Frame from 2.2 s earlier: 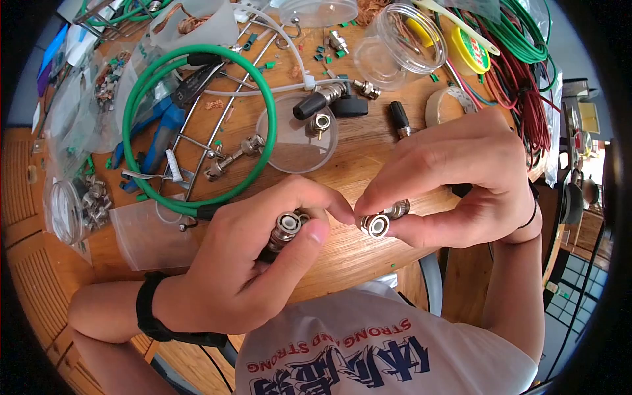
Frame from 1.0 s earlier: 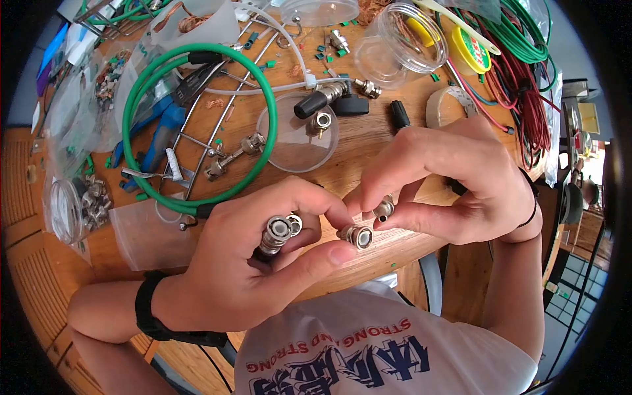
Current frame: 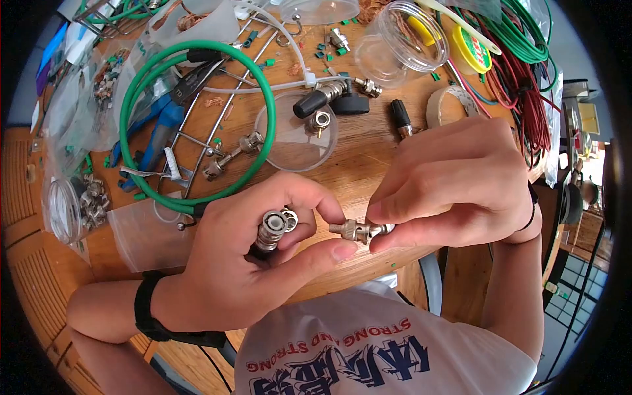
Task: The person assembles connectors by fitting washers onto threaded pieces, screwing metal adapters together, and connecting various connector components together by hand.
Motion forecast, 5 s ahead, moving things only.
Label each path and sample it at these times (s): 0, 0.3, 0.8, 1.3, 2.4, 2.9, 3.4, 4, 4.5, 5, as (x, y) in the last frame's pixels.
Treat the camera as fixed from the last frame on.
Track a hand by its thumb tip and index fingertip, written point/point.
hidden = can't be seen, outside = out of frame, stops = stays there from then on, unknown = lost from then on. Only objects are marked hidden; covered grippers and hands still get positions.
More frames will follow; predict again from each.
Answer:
bunch of silver BNC connectors: (274, 228) (272, 228) (283, 244) (276, 237) (271, 230) (273, 229) (277, 235) (277, 238) (278, 237) (276, 232)
straight silver BNC plug: (351, 231) (351, 233) (359, 256) hidden (327, 214) (331, 214) (335, 228) (342, 230) (350, 230) (336, 220)
round-capped silver elbow connector: (379, 230) (379, 230) (368, 232) (356, 235) hidden hidden hidden hidden (381, 226) (372, 225)
left hand: (336, 256)/(323, 221) (336, 257)/(324, 222) (348, 278)/(331, 242) (345, 263)/(331, 221) (318, 232)/(321, 216) (325, 232)/(321, 216) (330, 247)/(323, 223) (335, 245)/(328, 225) (339, 248)/(329, 230) (332, 237)/(323, 218)
right hand: (386, 242)/(393, 214) (385, 241)/(388, 216) (368, 257)/(363, 233) (365, 250)/(369, 220) outside/(379, 391) (380, 331)/(386, 312) (431, 357)/(383, 347) (398, 231)/(388, 206) (393, 235)/(395, 210) (391, 230)/(401, 216)

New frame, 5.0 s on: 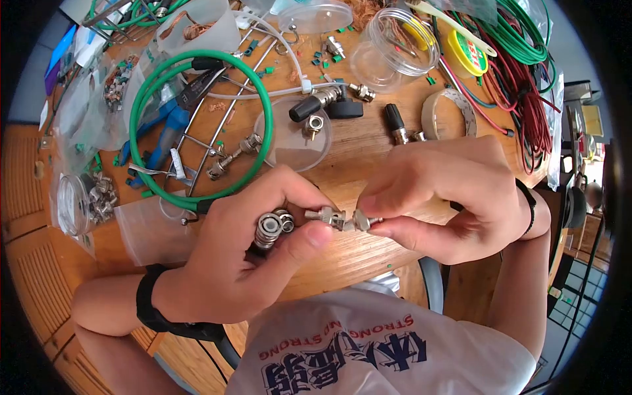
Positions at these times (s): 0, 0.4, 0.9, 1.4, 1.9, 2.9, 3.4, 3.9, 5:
bunch of silver BNC connectors: (272, 227) (280, 237) (284, 238) (305, 239) (304, 238) (306, 238) (295, 246) (285, 251) (301, 256)
straight silver BNC plug: (328, 217) (339, 228) (328, 221) (337, 223) (339, 222) (338, 222) (340, 242) (342, 247) (334, 245)
round-capped silver elbow connector: (361, 221) (358, 219) (464, 274) hidden hidden hidden (406, 148) (396, 156) (372, 136)
left hand: (324, 233)/(317, 215) (334, 246)/(324, 229) (326, 241)/(326, 217) (330, 246)/(332, 221) (327, 246)/(330, 221) (329, 244)/(330, 221) (336, 259)/(330, 238) (338, 262)/(328, 244) (340, 257)/(316, 248)
right hand: (381, 226)/(389, 212) (381, 223)/(390, 213) (441, 307)/(460, 271) outside outside/(459, 394) (477, 394)/outside (417, 166)/(421, 147) (401, 169)/(383, 143) (398, 148)/(394, 120)

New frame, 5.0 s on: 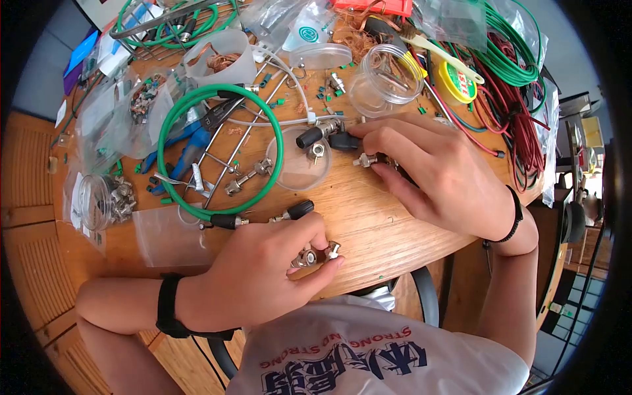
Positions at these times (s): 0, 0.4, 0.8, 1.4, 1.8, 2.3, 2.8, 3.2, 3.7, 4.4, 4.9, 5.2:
bunch of silver BNC connectors: (304, 259) (306, 259) (305, 259) (297, 258) (294, 253) (296, 256) (295, 261) (283, 286) (282, 291) (283, 272) (285, 291) (286, 292)
round-capped silver elbow connector: (366, 160) (363, 158) (362, 155) (360, 152) (360, 154) (359, 154) (384, 134) (397, 141) (390, 156) (379, 183) hidden hidden
left hand: (337, 262)/(317, 252) (334, 260)/(315, 253) (333, 258)/(316, 253) (331, 256)/(319, 248) (328, 255)/(318, 246) (327, 255)/(319, 247) (331, 260)/(320, 253) (333, 281)/(319, 279) (333, 280)/(314, 284) (329, 257)/(322, 263) (335, 282)/(312, 286) (339, 293)/(302, 297)
right hand: (388, 170)/(384, 148) (384, 166)/(384, 148) (383, 164)/(384, 146) (384, 163)/(379, 143) (385, 163)/(375, 143) (386, 164)/(375, 144) (395, 148)/(390, 127) (385, 144)/(383, 137) (377, 145)/(358, 126) (366, 190)/(373, 171) (378, 176)/(362, 167) (367, 171)/(347, 151)

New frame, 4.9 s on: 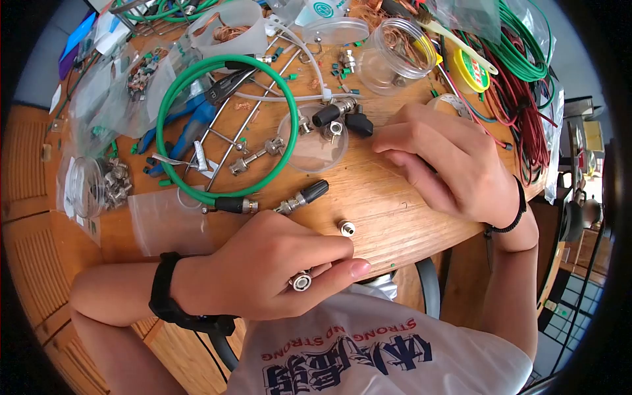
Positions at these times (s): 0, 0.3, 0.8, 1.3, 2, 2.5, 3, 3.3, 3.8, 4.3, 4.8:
bunch of silver BNC connectors: (300, 281) (301, 282) (305, 269) (300, 261) (287, 255) (287, 253) (286, 250) (288, 254) (283, 248) stops
round-capped silver elbow connector: hidden hidden hidden (359, 220) (356, 229) (356, 222) (350, 222) (349, 224) (347, 222) (334, 209) (340, 206)
knurled silver BNC plug: hidden hidden hidden hidden hidden (390, 226) (373, 220) (369, 222) (361, 220) (361, 214) (372, 210)
left hand: (355, 270)/(329, 275) (360, 282)/(319, 288) (359, 282)/(332, 280) (356, 269)/(340, 261) (346, 245)/(352, 218) (349, 240)/(349, 220) (348, 238)/(338, 225) (350, 243)/(331, 238) (348, 241)/(323, 239) (345, 228)/(330, 220) (342, 225)/(337, 210)
right hand: (401, 157)/(388, 146) (393, 151)/(373, 128) (326, 136)/(319, 111) (364, 236)/(363, 195) (406, 237)/(363, 182) (380, 266)/(386, 209) (380, 239)/(387, 212) (380, 228)/(384, 217) (376, 219)/(379, 209) (373, 229)/(374, 199) (371, 226)/(378, 196)

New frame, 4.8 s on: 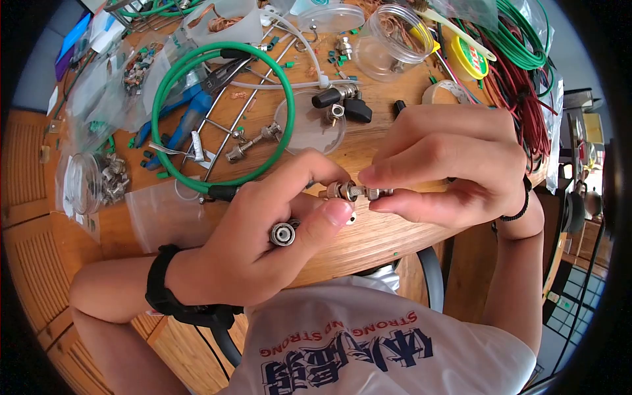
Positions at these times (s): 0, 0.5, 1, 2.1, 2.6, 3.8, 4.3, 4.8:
round-capped silver elbow connector: (341, 192) (336, 188) (344, 193) (332, 177) (351, 215) (356, 201) (356, 204) (350, 201)
knurled silver BNC plug: (373, 193) (362, 199) (380, 181) (410, 160) (380, 161) (370, 191) (375, 189) (371, 198)
left hand: (343, 211)/(337, 197) (337, 200)/(333, 189) (340, 207)/(342, 196) (343, 199)/(334, 190) (352, 243)/(342, 223) (353, 221)/(346, 215) (352, 224)/(338, 222) (353, 215)/(333, 223)
right hand: (373, 211)/(379, 178) (371, 217)/(378, 190) (381, 201)/(375, 164) (411, 180)/(411, 145) (392, 166)/(368, 137) (385, 194)/(374, 174) (389, 202)/(374, 176) (381, 215)/(384, 188)

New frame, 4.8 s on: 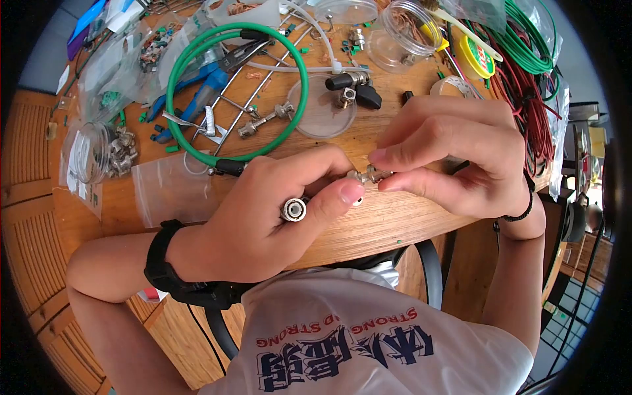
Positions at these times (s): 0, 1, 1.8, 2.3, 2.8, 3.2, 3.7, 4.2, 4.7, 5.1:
round-capped silver elbow connector: (355, 178) (357, 188) (358, 176) (349, 166) (356, 170) (361, 182) (352, 163) stops
knurled silver BNC plug: (376, 174) hidden (387, 125) hidden hidden hidden hidden hidden hidden hidden
square-bodied silver elbow connector: (348, 97) (348, 97) (348, 97) (345, 97) (339, 116) (344, 128) (359, 123) (377, 122) (373, 136) (374, 129)
left hand: (358, 190)/(337, 201) (357, 202)/(338, 205) (357, 182)/(337, 200) (341, 166)/(336, 191) (350, 181)/(340, 196) (354, 190)/(340, 208) (351, 172)/(344, 187) (345, 167)/(351, 175) (348, 170)/(358, 171) (350, 167)/(359, 171)
right hand: (385, 192)/(389, 164) (379, 195)/(382, 185) (389, 143)/(392, 126) (389, 119)/(378, 100) (385, 119)/(372, 100) (375, 145)/(351, 125) (381, 128)/(376, 114) (399, 119)/(369, 103) (395, 128)/(367, 124) (400, 134)/(373, 116)

